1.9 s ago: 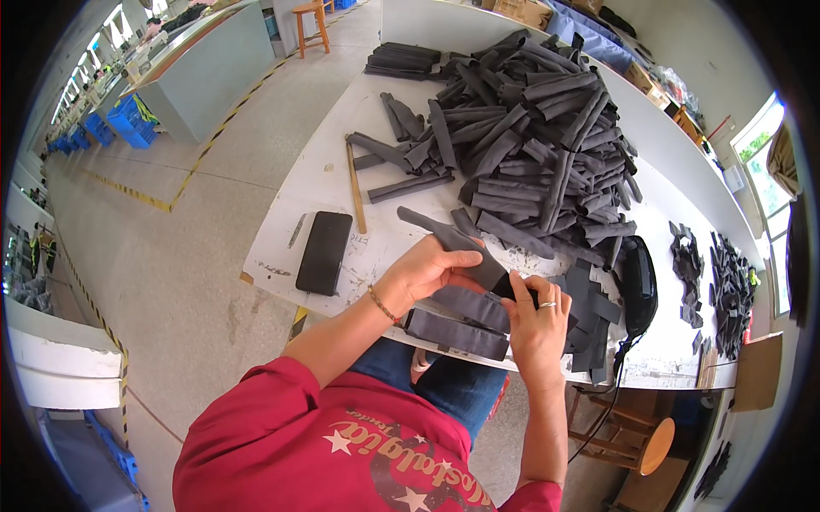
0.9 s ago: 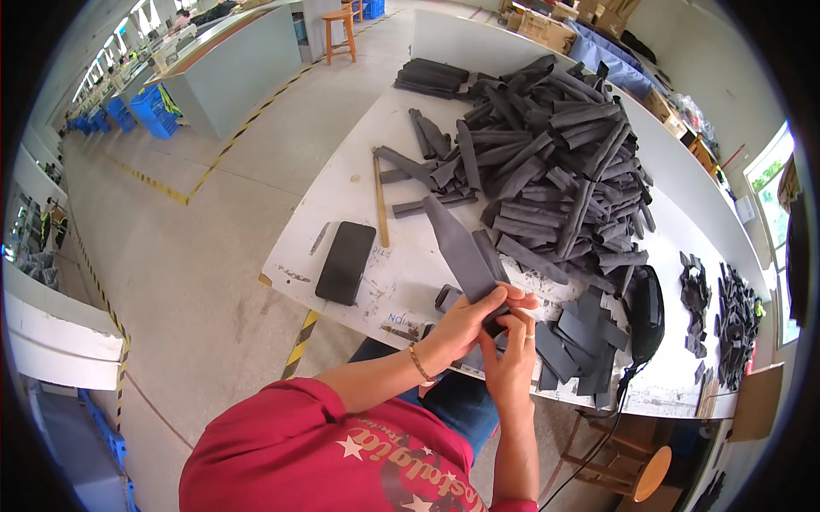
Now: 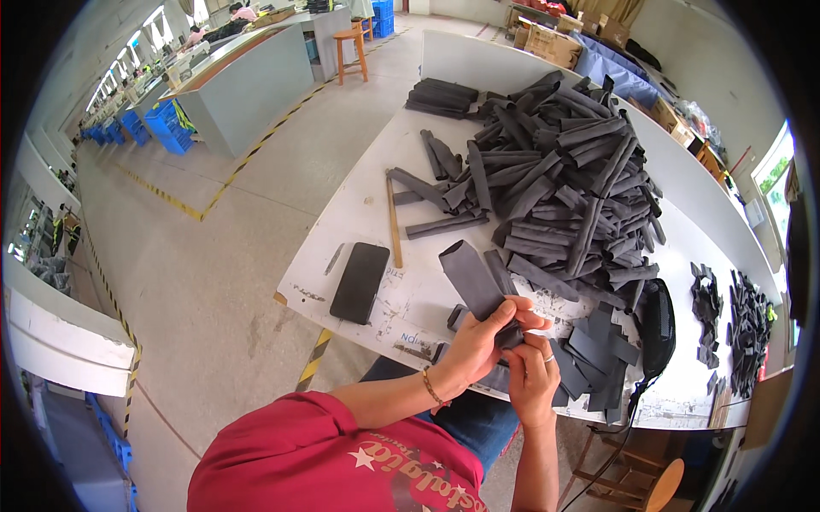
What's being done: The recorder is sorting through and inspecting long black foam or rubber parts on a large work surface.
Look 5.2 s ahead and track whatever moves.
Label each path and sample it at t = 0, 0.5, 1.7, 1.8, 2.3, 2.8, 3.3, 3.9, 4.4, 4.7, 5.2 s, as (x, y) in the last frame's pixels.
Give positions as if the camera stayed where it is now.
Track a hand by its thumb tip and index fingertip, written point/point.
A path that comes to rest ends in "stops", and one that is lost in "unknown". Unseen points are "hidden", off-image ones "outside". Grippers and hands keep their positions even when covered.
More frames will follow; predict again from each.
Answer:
dark gray fabric sleeve: (479, 289) (479, 292) (496, 322) (498, 326) (490, 338) (489, 372) stops
dark gray fabric sleeve: (500, 273) (500, 273) (500, 273) (500, 273) (500, 273) (500, 273) (512, 294) (499, 276) (488, 284) (494, 288) (492, 290)
flat black insert strip: hidden hidden hidden hidden hidden hidden hidden (588, 346) (527, 363) (527, 350) (529, 340)
left hand: (508, 303)/(526, 305) (497, 290)/(521, 290) (453, 291)/(462, 287) (459, 294)/(468, 293) (445, 295)/(448, 303) (455, 351)/(447, 343) (501, 268)/(481, 275) (484, 270)/(490, 267) (488, 279)/(492, 278) (493, 283)/(500, 286) (508, 305)/(514, 293)
right hand: (511, 350)/(517, 350) (520, 347)/(523, 350) (512, 357)/(517, 363) (512, 361)/(517, 368) (514, 363)/(513, 370) (518, 390)/(526, 383) (555, 374)/(565, 360) (582, 362)/(589, 359) (513, 374)/(534, 363) (517, 365)/(535, 340) (522, 347)/(539, 327)

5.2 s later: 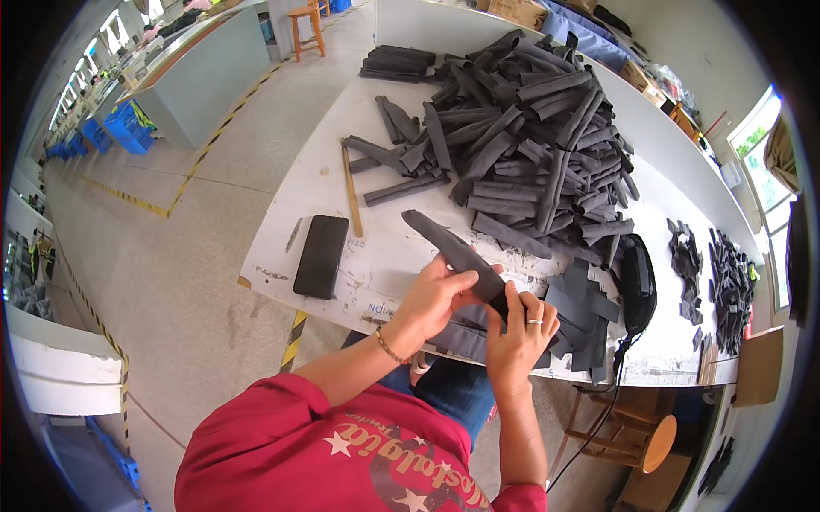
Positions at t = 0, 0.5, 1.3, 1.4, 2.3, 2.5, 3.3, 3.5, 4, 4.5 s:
dark gray fabric sleeve: (451, 250) (434, 242) (442, 260) (441, 261) (445, 264) (468, 280) (472, 294) (482, 293) (469, 306) (466, 308)
flat black insert strip: (501, 302) (479, 313) hidden hidden hidden hidden hidden hidden hidden hidden
left hand: (475, 267)/(481, 253) (481, 269)/(501, 277) (466, 259)/(489, 260) (467, 262)/(490, 264) (456, 253)/(487, 250) (434, 236)/(462, 233) (438, 263)/(432, 255) (404, 231)/(417, 210) (427, 274)/(445, 258) (400, 228)/(407, 241)
right hand: (495, 309)/(510, 287) (469, 314)/(483, 299) (484, 321)/(495, 322) (484, 320)/(495, 321) (503, 301)/(496, 297) (518, 311)/(512, 315) (535, 322)/(528, 328) (539, 325)/(531, 329) (537, 328)/(533, 328) (535, 330)/(530, 333)

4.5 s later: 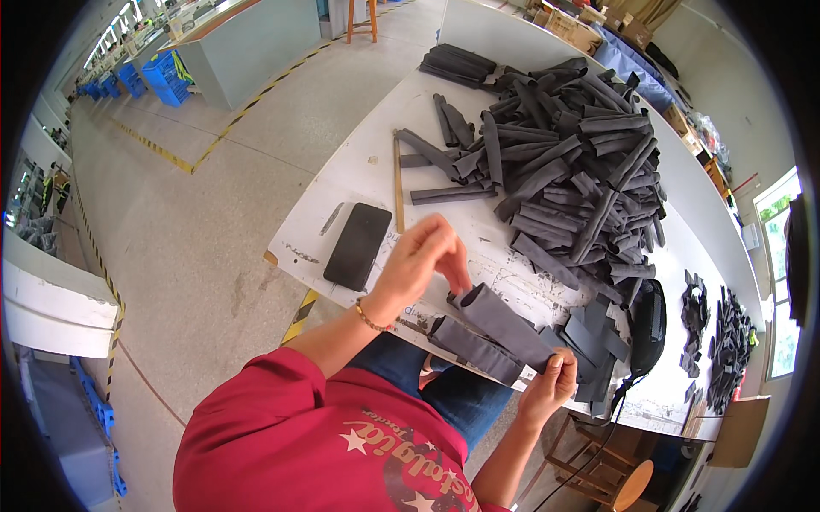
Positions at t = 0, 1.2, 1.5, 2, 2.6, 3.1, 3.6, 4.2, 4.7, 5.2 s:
dark gray fabric sleeve: (545, 260) (545, 260) (545, 260) (545, 260) (559, 237) (527, 261) (522, 264) (528, 265) (512, 264) (497, 246)
flat black insert strip: hidden hidden hidden hidden (549, 352) (554, 336) (550, 333) (555, 326) (524, 333) (516, 324)
left hand: (455, 236)/(458, 249) (468, 313)/(484, 287) (476, 330)/(502, 308) (514, 305)/(527, 289) (555, 248)/(551, 241) (531, 261)/(536, 262) (533, 261)/(531, 265) (548, 291)/(539, 274) (540, 288)/(548, 298) (532, 275)/(542, 285)
right hand: (555, 356)/(550, 358) (529, 332)/(531, 342) (531, 332)/(532, 343) (565, 337)/(568, 338) (573, 351)/(575, 350) (541, 350)/(559, 349) (548, 348)/(560, 333) (548, 336)/(569, 316) (512, 338)/(530, 329) (506, 328)/(523, 319)

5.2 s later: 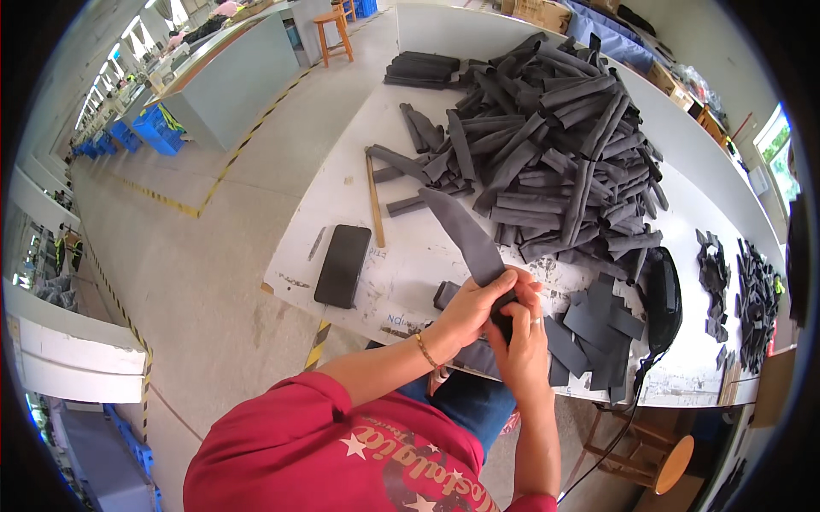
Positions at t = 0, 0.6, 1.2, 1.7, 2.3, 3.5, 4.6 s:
dark gray fabric sleeve: (470, 243) (476, 266) (479, 273) (478, 271) (481, 285) (479, 281) (478, 277)
left hand: (510, 268)/(525, 276) (490, 251)/(513, 254) (496, 268)/(516, 274) (498, 271)/(518, 277) (468, 241)/(491, 236) (444, 239)/(466, 232) (485, 253)/(505, 251)
right hand: (495, 325)/(510, 315) (515, 330)/(520, 327) (520, 332)/(523, 328) (511, 332)/(517, 330) (512, 341)/(515, 341) (531, 314)/(523, 316) (531, 304)/(523, 311)

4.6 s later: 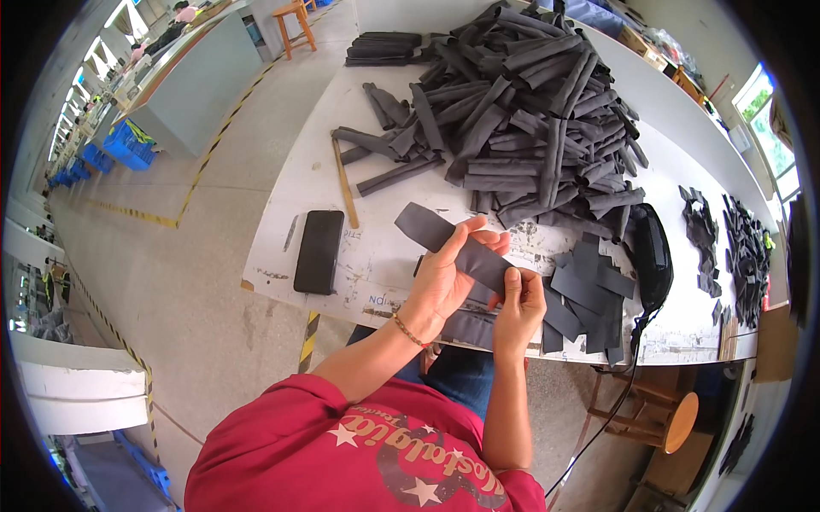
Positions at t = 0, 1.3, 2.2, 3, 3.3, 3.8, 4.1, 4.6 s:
dark gray fabric sleeve: (455, 247) (450, 283) (464, 326) stops
dark gray fabric sleeve: (398, 175) (398, 175) (398, 175) (415, 190) (435, 203) (453, 211) (446, 215) (458, 225)
flat black insert strip: hidden hidden hidden (553, 302) (568, 287) (520, 293) (503, 293) (502, 277)
left hand: (459, 222)/(480, 217) (441, 245)/(453, 247) (454, 343)/(472, 310) (409, 191)/(402, 186) (434, 208)/(437, 201) (457, 215)/(461, 211) (461, 212)/(462, 217) (472, 227)/(471, 227)
right hand: (514, 269)/(507, 277) (524, 297)/(521, 301) (491, 347)/(509, 318) (546, 316)/(554, 305) (568, 307)/(572, 307) (512, 313)/(527, 303) (504, 308)/(514, 280) (515, 293)/(514, 272)

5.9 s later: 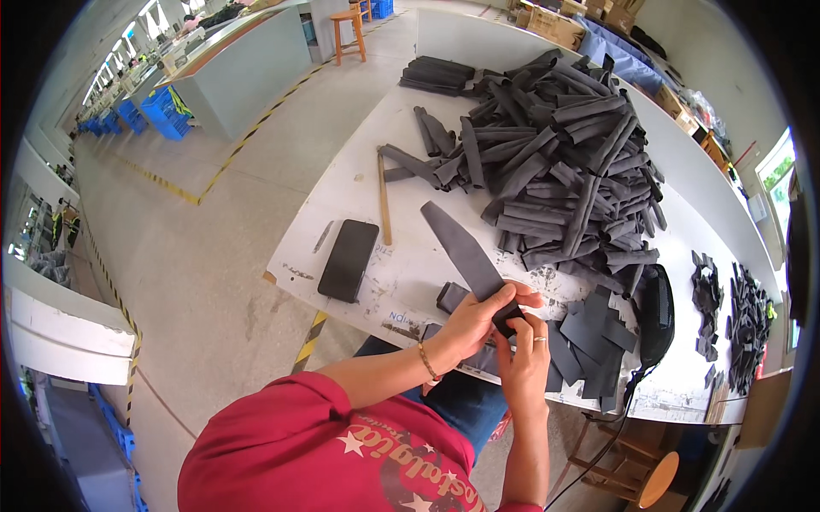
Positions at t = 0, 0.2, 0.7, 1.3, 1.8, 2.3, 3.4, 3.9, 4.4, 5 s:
dark gray fabric sleeve: (468, 259) (476, 266) (471, 269) (472, 269) (472, 273) (469, 291) (487, 316) stops
dark gray fabric sleeve: hidden hidden hidden hidden hidden hidden (414, 166) (409, 170) (472, 232) (489, 257)
flat black insert strip: hidden hidden hidden hidden hidden hidden (556, 344) (552, 348) (596, 325) (520, 319)
left hand: (510, 284)/(527, 289) (499, 257)/(519, 258) (497, 274)/(519, 278) (497, 276)/(516, 283) (496, 273)/(515, 279) (466, 261)/(489, 260) (409, 171)/(413, 177) (415, 174)/(415, 176) (458, 233)/(469, 234) (482, 256)/(493, 257)
right hand: (504, 331)/(514, 321) (511, 335)/(519, 328) (511, 333)/(518, 332) (507, 332)/(513, 328) (498, 325)/(508, 322) (520, 325)/(520, 328) (555, 350)/(565, 345) (549, 368)/(552, 366) (592, 343)/(609, 331) (517, 334)/(530, 312)

